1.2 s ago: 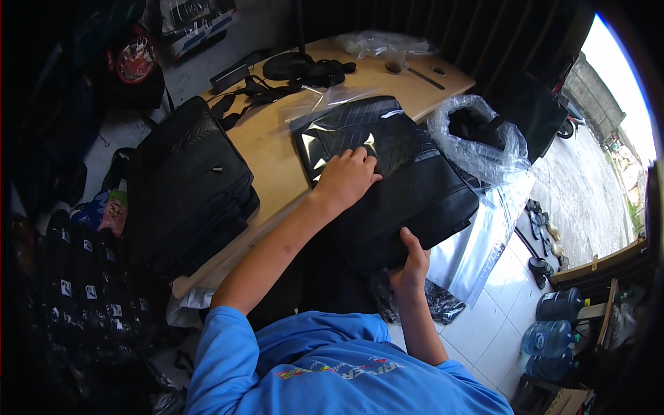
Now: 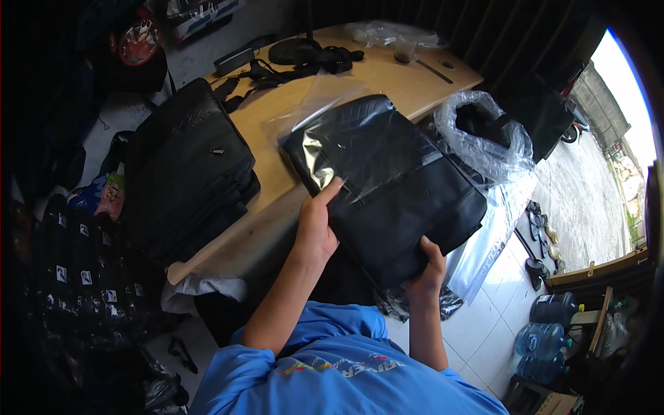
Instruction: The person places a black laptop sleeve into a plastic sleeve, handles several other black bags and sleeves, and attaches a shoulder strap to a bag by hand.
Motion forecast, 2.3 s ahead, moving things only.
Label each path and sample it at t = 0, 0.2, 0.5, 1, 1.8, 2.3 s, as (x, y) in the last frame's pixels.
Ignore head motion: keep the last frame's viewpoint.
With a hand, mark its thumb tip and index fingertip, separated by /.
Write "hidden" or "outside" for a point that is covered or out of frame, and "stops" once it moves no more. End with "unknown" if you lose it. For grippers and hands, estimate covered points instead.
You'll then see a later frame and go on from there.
black laptop sleeve: (384, 187) (386, 183) (374, 179) (371, 183) (368, 182) (368, 177)
clear plastic sleeve: (340, 140) (337, 137) (332, 130) (334, 139) (335, 130) (335, 127)
left hand: (331, 174)/(338, 168) (349, 183)/(348, 173) (345, 180)/(344, 169) (350, 207)/(336, 182) (333, 193)/(317, 176) (357, 183)/(356, 171)
right hand: (427, 235)/(420, 220) (427, 224)/(424, 207) (421, 215)/(417, 204) (404, 223)/(406, 209) (398, 224)/(401, 208) (392, 218)/(395, 200)

